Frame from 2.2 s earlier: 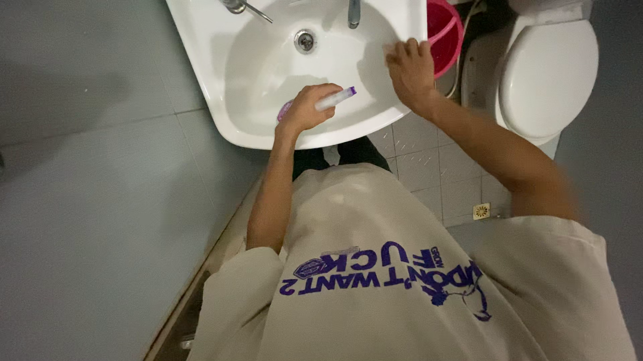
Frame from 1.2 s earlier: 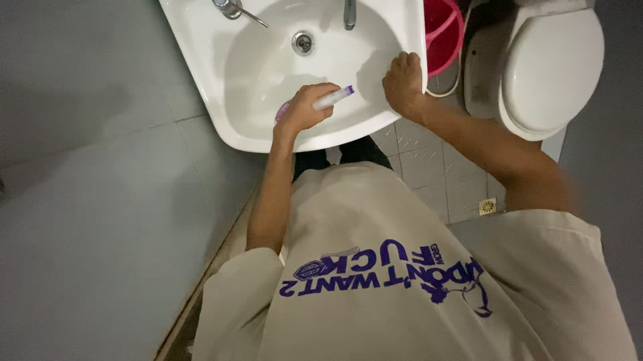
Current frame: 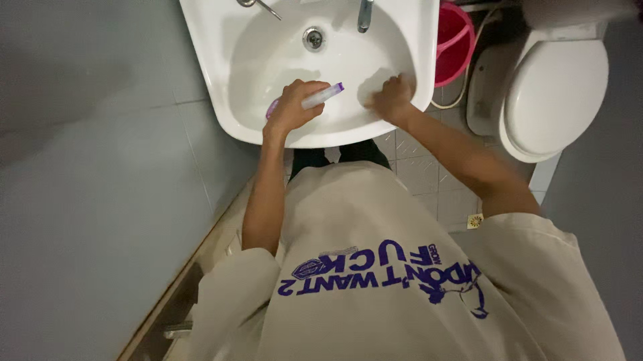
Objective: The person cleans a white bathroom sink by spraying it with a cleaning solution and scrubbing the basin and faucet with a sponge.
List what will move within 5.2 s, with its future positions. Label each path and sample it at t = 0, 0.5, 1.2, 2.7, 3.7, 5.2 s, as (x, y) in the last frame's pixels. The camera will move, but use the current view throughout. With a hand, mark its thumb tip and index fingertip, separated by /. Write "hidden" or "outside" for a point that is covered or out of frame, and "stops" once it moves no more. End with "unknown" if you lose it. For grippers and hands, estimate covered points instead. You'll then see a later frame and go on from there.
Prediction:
clear spray bottle with purple nozzle: (306, 102) (289, 82) (273, 87) (297, 70) (260, 56) (254, 51)
tan scrub brush: (373, 104) (351, 104) (340, 91) (352, 73) outside outside
left hand: (321, 109)/(328, 87) (303, 74)/(296, 54) (250, 64)/(241, 55) (292, 47)/(280, 41) (251, 38)/(243, 31) (247, 37)/(236, 28)
right hand: (369, 105)/(381, 97) (363, 106)/(344, 106) (357, 98)/(331, 93) (363, 86)/(367, 78) outside outside

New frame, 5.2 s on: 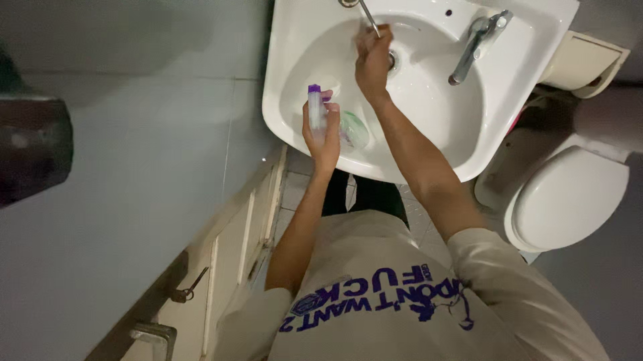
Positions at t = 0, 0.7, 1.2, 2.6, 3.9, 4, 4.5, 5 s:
tan scrub brush: (370, 36) (383, 44) (374, 45) (357, 50) (364, 43) (348, 49) (392, 34) (364, 37)
left hand: (335, 107)/(327, 95) (334, 107)/(328, 95) (331, 108)/(324, 95) (327, 103)/(318, 89) (324, 104)/(318, 92) stops
right hand: (364, 48)/(369, 33) (383, 39)/(373, 48) (380, 27)/(377, 56) (346, 51)/(352, 67) (341, 43)/(346, 39) (332, 62)/(358, 45) (374, 27)/(374, 30) (353, 54)/(368, 37)

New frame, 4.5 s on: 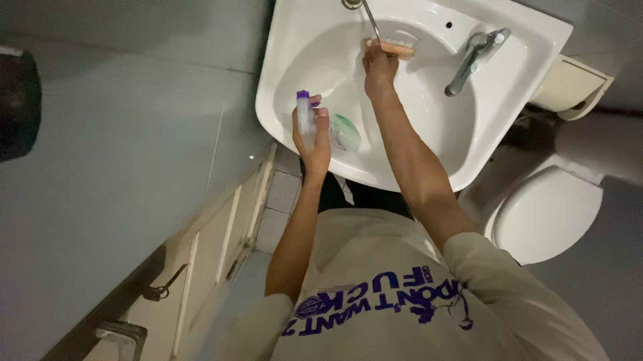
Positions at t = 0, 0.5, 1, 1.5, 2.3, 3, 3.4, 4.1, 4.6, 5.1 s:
clear spray bottle with purple nozzle: (330, 125) (329, 125) (334, 127) (332, 127) (335, 127) (346, 129) (347, 131) (348, 135) (354, 135) (349, 137)
tan scrub brush: (392, 48) (364, 49) (388, 45) (371, 43) (365, 40) (384, 34) (414, 42) (410, 63) (400, 95) (393, 99)
left hand: (324, 111)/(318, 100) (323, 111)/(317, 99) (330, 112)/(321, 100) (333, 113)/(322, 100) (344, 115)/(328, 101) (347, 118)/(342, 102) (350, 119)/(343, 103) (355, 119)/(344, 104) (363, 118)/(355, 110) (355, 120)/(348, 114)
right hand: (375, 40)/(375, 43) (352, 64)/(368, 49) (399, 41)/(388, 46) (375, 43)/(375, 36) (351, 47)/(374, 36) (364, 45)/(386, 44) (396, 42)/(417, 37) (391, 66)/(411, 62) (386, 97)/(402, 96) (376, 104)/(396, 97)

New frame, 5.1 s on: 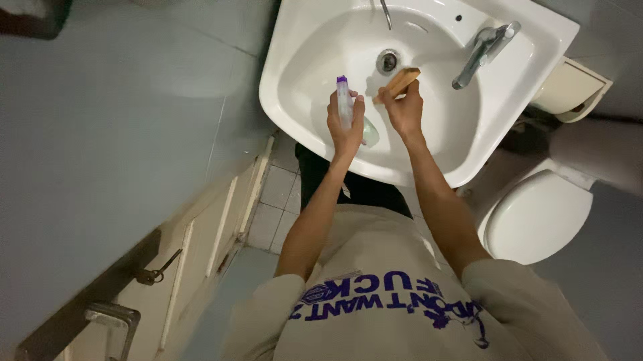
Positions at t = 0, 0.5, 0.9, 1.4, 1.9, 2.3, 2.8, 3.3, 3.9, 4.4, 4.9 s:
tan scrub brush: (398, 84) (383, 41) (369, 20) (374, 29) (355, 32) (377, 33) (373, 32) (355, 37) (373, 43) (346, 48) (365, 46)
left hand: (360, 101)/(354, 95) (352, 102)/(344, 89) stops
right hand: (381, 88)/(401, 82) (369, 43)/(389, 36) (354, 33)/(376, 21) (362, 31)/(379, 25) (341, 41)/(365, 24) (374, 29)/(372, 28) (366, 46)/(374, 31) (344, 50)/(364, 35) (368, 43)/(392, 40) (346, 41)/(364, 42) (364, 40)/(356, 42)

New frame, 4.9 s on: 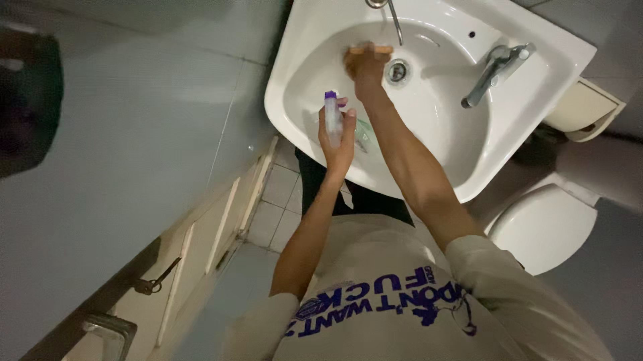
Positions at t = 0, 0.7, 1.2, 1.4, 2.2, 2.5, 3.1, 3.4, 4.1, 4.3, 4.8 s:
tan scrub brush: (369, 52) (371, 50) (342, 60) (357, 52) (368, 50) (340, 60) (349, 50) (373, 43) (362, 46) (375, 41) (364, 40)
right hand: (368, 46)/(360, 47) (361, 45)/(355, 54) (333, 59)/(333, 61) (359, 50)/(358, 49) (365, 49)/(369, 51) (338, 59)/(346, 56) (340, 60)/(352, 48) (359, 46)/(374, 33) (349, 48)/(362, 34) (363, 40)/(370, 39) (353, 45)/(362, 35)

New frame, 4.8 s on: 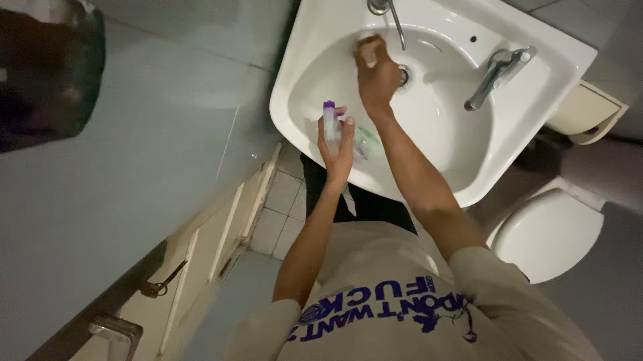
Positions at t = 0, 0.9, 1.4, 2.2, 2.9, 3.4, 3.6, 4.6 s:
clear spray bottle with purple nozzle: (352, 135) (352, 140) (365, 145) (368, 148) (358, 146) stops
tan scrub brush: (369, 49) (382, 58) (407, 100) (405, 108) (378, 73) stops
left hand: (351, 120)/(343, 110) (353, 123)/(345, 113) (365, 125)/(360, 122) (360, 129)/(358, 125) (347, 129)/(345, 123) stops
right hand: (358, 55)/(366, 44) (371, 61)/(381, 55) (410, 95)/(413, 94) (404, 107)/(409, 102) (370, 86)/(391, 60) (373, 93)/(384, 74) (379, 102)/(381, 71) (377, 92)/(382, 73)

